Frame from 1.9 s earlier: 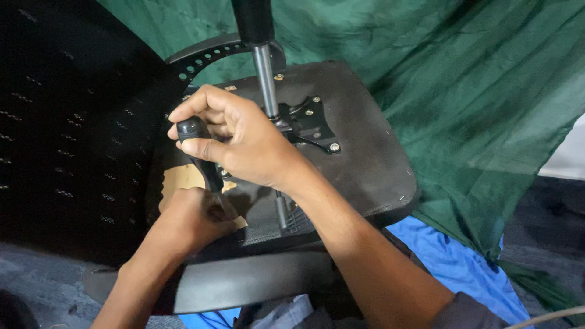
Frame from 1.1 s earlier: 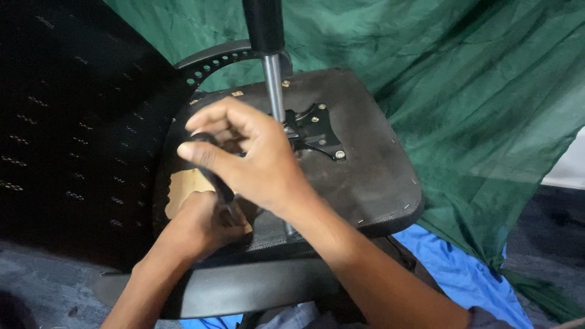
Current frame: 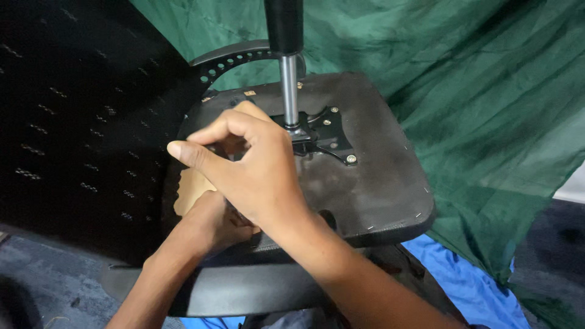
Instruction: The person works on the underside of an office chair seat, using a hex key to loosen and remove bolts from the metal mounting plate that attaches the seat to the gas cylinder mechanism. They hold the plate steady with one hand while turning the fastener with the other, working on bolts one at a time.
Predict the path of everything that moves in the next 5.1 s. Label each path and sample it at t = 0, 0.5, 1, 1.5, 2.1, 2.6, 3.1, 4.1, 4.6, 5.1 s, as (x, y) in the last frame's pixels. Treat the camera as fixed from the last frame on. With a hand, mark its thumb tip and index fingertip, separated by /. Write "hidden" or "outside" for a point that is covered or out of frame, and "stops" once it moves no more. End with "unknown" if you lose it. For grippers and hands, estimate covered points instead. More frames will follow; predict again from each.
black-handled screwdriver: (219, 155) (218, 152) (217, 154) (219, 147) (206, 145) (212, 140) (206, 149) (206, 145) (204, 148) (199, 152)
left hand: (256, 229)/(255, 213) (247, 228)/(234, 223) (247, 218)/(245, 210) (244, 229)/(238, 217) (243, 225)/(236, 221) (242, 225)/(238, 217) (246, 221)/(242, 208) (244, 219)/(237, 216) (251, 213)/(247, 202) (247, 217)/(244, 203)
right hand: (183, 153)/(196, 150) (180, 151)/(195, 148) (183, 153)/(196, 147) (191, 152)/(204, 147) (169, 137)/(172, 116) (179, 132)/(184, 115) (164, 146)/(175, 136) (168, 139)/(174, 130) (166, 144)/(173, 137) (158, 150)/(164, 139)

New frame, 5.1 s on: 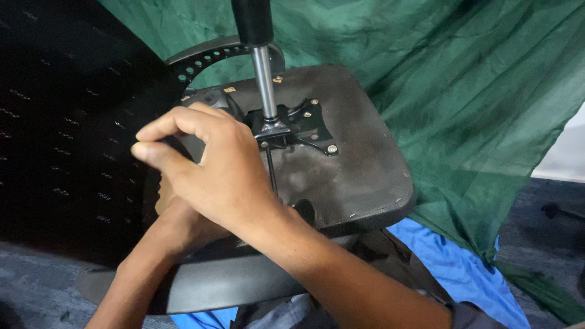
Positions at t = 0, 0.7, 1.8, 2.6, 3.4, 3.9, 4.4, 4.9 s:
black-handled screwdriver: (180, 151) (180, 157) (182, 157) (193, 150) (185, 152) (183, 153) (180, 156) (184, 153)
left hand: (237, 215)/(233, 202) (237, 216)/(233, 202) (239, 214)/(235, 197) (242, 214)/(237, 195) (242, 216)/(238, 194) (242, 217)/(237, 191) (241, 217)/(237, 190) (244, 222)/(241, 193)
right hand: (136, 149)/(143, 138) (139, 150)/(139, 142) (134, 158)/(157, 140) (160, 143)/(159, 133) (142, 153)/(157, 139) (138, 150)/(150, 136) (138, 161)/(148, 142) (137, 151)/(156, 140)

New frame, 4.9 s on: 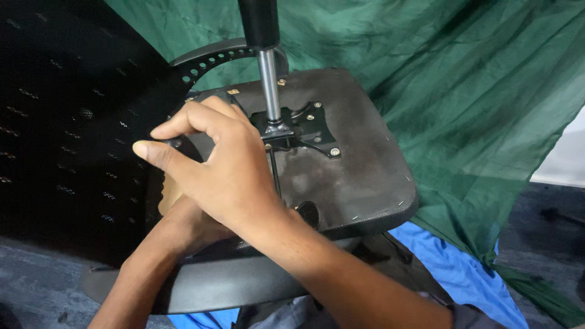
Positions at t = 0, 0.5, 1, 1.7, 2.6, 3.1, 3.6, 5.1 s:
black-handled screwdriver: (188, 152) (184, 157) (194, 152) (187, 145) (187, 153) (196, 145) (188, 151) (196, 137)
right hand: (143, 149)/(161, 139) (139, 161)/(158, 148) (147, 148)/(166, 140) (152, 137)/(151, 118) (138, 159)/(158, 149) (152, 139)/(168, 130) (146, 154)/(159, 132) (167, 128)/(163, 111)

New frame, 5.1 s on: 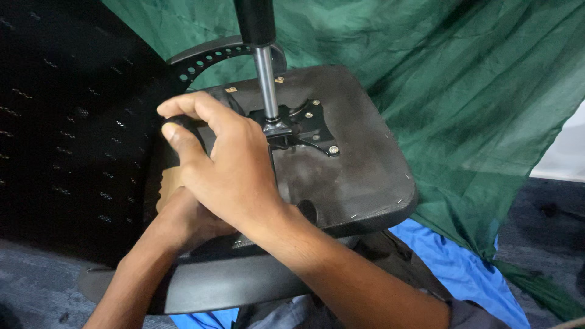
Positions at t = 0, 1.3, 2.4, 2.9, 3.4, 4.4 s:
black-handled screwdriver: (194, 136) (194, 141) (201, 142) (201, 141) (195, 143) (191, 148)
left hand: (238, 218)/(236, 187) (239, 222)/(231, 203) (239, 219)/(230, 198) (242, 221)/(234, 203) (241, 222)/(236, 198) (242, 220)/(237, 184)
right hand: (165, 128)/(160, 110) (166, 141)/(169, 118) (164, 133)/(176, 115) (162, 129)/(170, 107) (154, 130)/(164, 119) (148, 145)/(166, 134)

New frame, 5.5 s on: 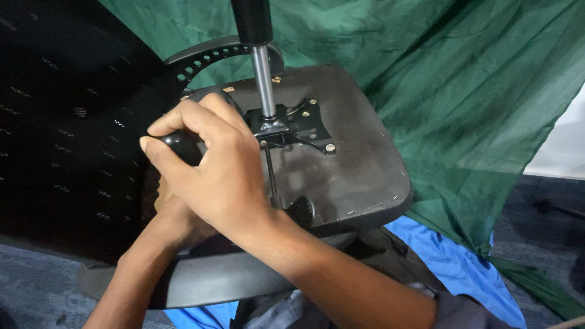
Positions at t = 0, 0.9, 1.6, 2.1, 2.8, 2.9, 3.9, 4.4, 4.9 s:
black-handled screwdriver: (187, 153) (174, 140) (194, 178) (183, 171) (191, 154) (191, 157) (187, 161) (186, 146) (191, 139)
left hand: (234, 215)/(231, 189) (234, 222)/(232, 208) (230, 224)/(225, 215) (232, 222)/(222, 210) (223, 234)/(230, 213) (225, 229)/(227, 215) (231, 224)/(228, 217) (234, 221)/(231, 201) (233, 220)/(227, 196)
right hand: (156, 151)/(165, 141) (148, 149)/(163, 134) (144, 129)/(140, 114) (153, 143)/(159, 127) (162, 132)/(158, 83) (163, 134)/(156, 89) (159, 153)/(154, 118) (146, 149)/(161, 130) (148, 136)/(159, 129)

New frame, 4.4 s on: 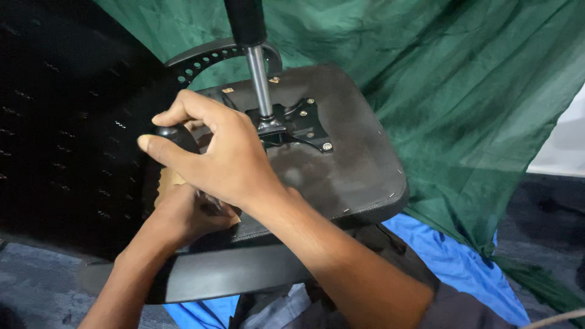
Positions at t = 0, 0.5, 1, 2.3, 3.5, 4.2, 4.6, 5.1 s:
left hand: (233, 220)/(230, 201) (232, 220)/(226, 196) (245, 203)/(233, 156) (231, 208)/(225, 169) stops
right hand: (146, 149)/(161, 131) (148, 137)/(159, 129) (157, 150)/(168, 137) (142, 145)/(155, 135) (147, 136)/(153, 126) (138, 142)/(151, 130) (149, 136)/(153, 129) (158, 144)/(157, 131)

